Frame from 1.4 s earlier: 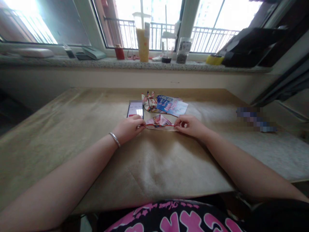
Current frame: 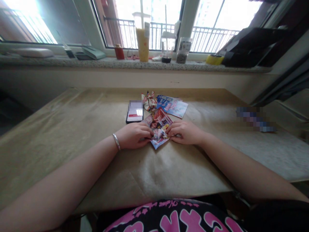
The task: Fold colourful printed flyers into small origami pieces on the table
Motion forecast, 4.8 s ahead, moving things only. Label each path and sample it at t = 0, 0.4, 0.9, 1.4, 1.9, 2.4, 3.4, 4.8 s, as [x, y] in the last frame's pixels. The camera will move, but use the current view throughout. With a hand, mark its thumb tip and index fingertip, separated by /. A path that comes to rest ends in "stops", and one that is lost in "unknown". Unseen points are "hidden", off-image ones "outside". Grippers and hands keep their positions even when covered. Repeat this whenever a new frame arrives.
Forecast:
red and pink printed flyer: [159, 129] [159, 128] [159, 126] [158, 124] [158, 124] [158, 124] [158, 121] [158, 120]
left hand: [149, 140]/[153, 141] [149, 140]/[153, 139] [154, 145]/[161, 140] [155, 140]/[155, 140] [154, 132]/[151, 134] [152, 129]/[147, 132] [153, 133]/[154, 132] [154, 133]/[156, 129]
right hand: [172, 138]/[169, 139] [172, 137]/[170, 139] [171, 135]/[169, 137] [173, 136]/[172, 138] [171, 135]/[169, 137] [169, 133]/[164, 133] [167, 130]/[164, 129] [168, 129]/[165, 129]

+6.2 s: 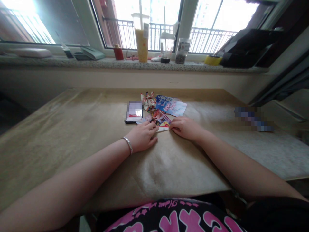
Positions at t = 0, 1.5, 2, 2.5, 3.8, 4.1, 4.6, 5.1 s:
left hand: [158, 138]/[159, 130] [158, 140]/[161, 131] [158, 139]/[161, 131] [158, 140]/[161, 131] [157, 139]/[163, 132] [157, 139]/[161, 133] [156, 139]/[159, 133] [152, 136]/[155, 136]
right hand: [172, 128]/[170, 131] [180, 128]/[179, 130] [184, 127]/[182, 130] [176, 128]/[174, 130] [167, 131]/[164, 133] stops

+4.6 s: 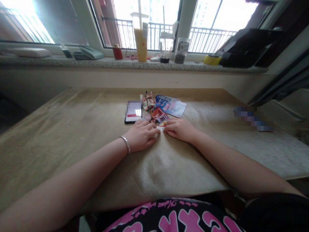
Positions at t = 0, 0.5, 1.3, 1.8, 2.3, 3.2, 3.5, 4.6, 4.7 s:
red and pink printed flyer: [158, 119] [158, 121] [156, 122] [158, 122] [158, 122] [164, 126] [164, 126] [170, 139] [171, 138]
left hand: [156, 139]/[159, 133] [151, 136]/[155, 135] [142, 134]/[148, 139] [141, 134]/[147, 139] [140, 134]/[145, 139] [151, 136]/[158, 136] [153, 137]/[159, 139] [151, 136]/[158, 134] [150, 135]/[158, 131]
right hand: [167, 131]/[164, 133] [167, 131]/[164, 133] [170, 131]/[167, 134] [178, 129]/[175, 131] [184, 128]/[181, 131] [176, 124]/[169, 119] [174, 125]/[168, 120] [177, 127]/[171, 128] [177, 125]/[171, 126]

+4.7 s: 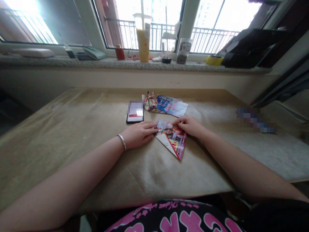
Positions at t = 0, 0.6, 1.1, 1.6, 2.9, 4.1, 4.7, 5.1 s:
red and pink printed flyer: [172, 138] [163, 128] [162, 127] [162, 126] [167, 126] [165, 128] stops
right hand: [179, 125]/[172, 126] [173, 128]/[168, 123] [173, 137]/[165, 130] [172, 133]/[167, 136] [172, 126]/[174, 128] [164, 130]/[167, 130] stops

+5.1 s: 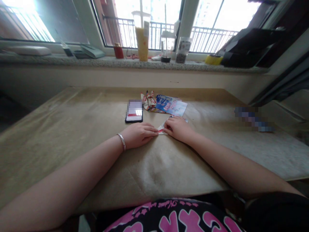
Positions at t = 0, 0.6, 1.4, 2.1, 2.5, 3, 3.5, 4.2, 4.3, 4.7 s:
red and pink printed flyer: [164, 128] [163, 128] [162, 129] [161, 129] [163, 128] [170, 118] [164, 124] stops
left hand: [153, 136]/[161, 136] [153, 136]/[160, 137] [151, 137]/[156, 139] stops
right hand: [163, 130]/[167, 129] [161, 131]/[165, 131] [161, 131]/[165, 131] [161, 131]/[165, 131] [162, 131]/[162, 130] [160, 134]/[157, 135] [164, 135]/[161, 135] [169, 134]/[166, 136] [170, 134]/[167, 136] [169, 131]/[165, 133]

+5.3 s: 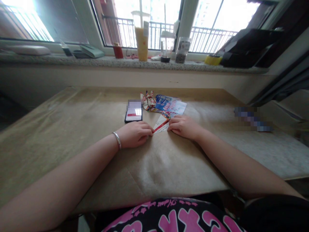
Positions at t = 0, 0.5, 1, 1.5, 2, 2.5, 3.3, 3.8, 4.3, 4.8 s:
left hand: [147, 136]/[152, 138] [146, 137]/[151, 138] [145, 137]/[150, 138] [145, 137]/[150, 139] [144, 137]/[149, 140] [144, 136]/[148, 140] [149, 135]/[157, 134] [147, 138]/[158, 137] stops
right hand: [171, 129]/[169, 132] [174, 127]/[171, 130] [178, 126]/[175, 129] [182, 126]/[179, 128] [184, 125]/[180, 129] [185, 125]/[182, 128] [170, 125]/[168, 121] [170, 124]/[167, 121] [176, 118]/[176, 124] [173, 131]/[169, 127]

